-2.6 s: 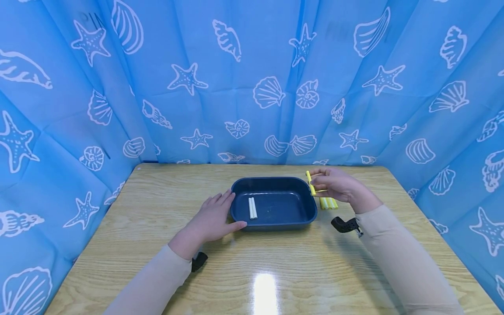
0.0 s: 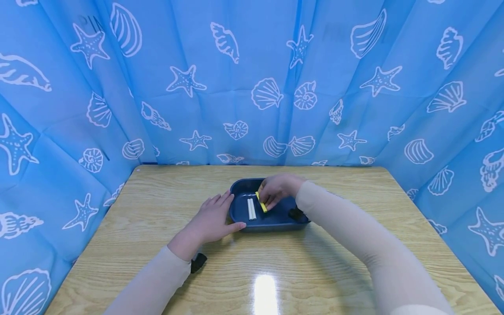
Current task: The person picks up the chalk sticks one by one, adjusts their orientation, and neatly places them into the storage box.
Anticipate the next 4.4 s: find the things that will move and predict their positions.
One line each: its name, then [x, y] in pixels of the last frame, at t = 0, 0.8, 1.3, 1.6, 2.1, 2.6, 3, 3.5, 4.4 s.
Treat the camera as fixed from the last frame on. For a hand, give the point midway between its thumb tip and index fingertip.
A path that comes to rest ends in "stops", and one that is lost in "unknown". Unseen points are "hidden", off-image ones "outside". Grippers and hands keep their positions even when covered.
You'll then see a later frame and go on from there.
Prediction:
right hand: [257, 200] [254, 207] [256, 202] [262, 195] [273, 190] [290, 186] [305, 190] [322, 191] [332, 189]

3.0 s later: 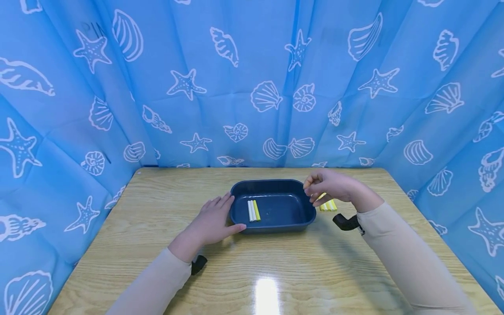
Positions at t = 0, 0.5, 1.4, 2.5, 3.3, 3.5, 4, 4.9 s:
yellow chalk stick: [335, 205] [335, 205] [335, 205] [335, 205] [334, 201] [334, 202] [337, 200] [332, 187]
right hand: [304, 191] [321, 192] [331, 190] [330, 196] [332, 197] [332, 198] [335, 195] [329, 184]

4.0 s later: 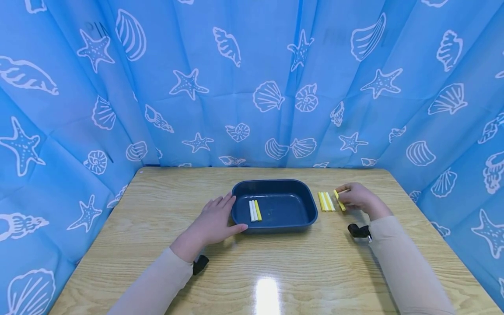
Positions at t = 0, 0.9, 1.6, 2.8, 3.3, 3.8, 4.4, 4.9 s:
yellow chalk stick: [339, 200] [334, 188] [321, 183] [281, 185] [272, 191] [266, 204] [264, 209] [262, 210]
right hand: [337, 196] [331, 184] [318, 179] [277, 182] [269, 189] [263, 203] [259, 209] [260, 208]

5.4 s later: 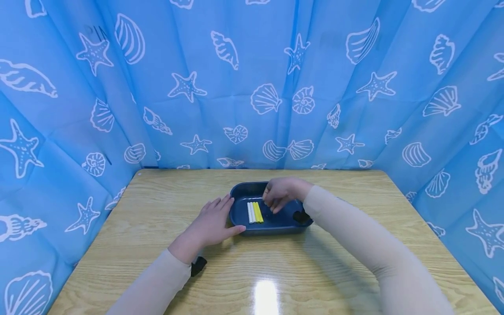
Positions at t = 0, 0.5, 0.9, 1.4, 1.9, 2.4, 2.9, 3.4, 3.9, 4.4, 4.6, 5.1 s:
right hand: [262, 202] [273, 201] [284, 199] [295, 198] [306, 198] [316, 200] [324, 198] stops

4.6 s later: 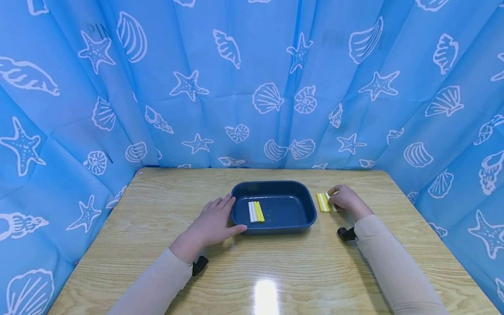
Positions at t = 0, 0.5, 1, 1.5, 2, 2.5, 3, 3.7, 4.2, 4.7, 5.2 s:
pale yellow chalk stick: [331, 202] [332, 203] [335, 198] [332, 192] [325, 186] [311, 184] [297, 184] [279, 189] [272, 198] [269, 203] [266, 209]
right hand: [329, 199] [329, 199] [331, 195] [329, 188] [322, 184] [307, 181] [294, 182] [277, 186] [270, 197] [265, 203] [263, 210]

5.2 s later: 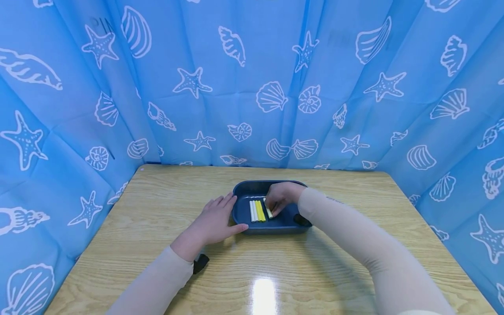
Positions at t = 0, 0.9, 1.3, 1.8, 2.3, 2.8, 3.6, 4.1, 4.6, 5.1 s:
right hand: [264, 209] [269, 200] [276, 197] [289, 197] [303, 198] [314, 199] [326, 197] stops

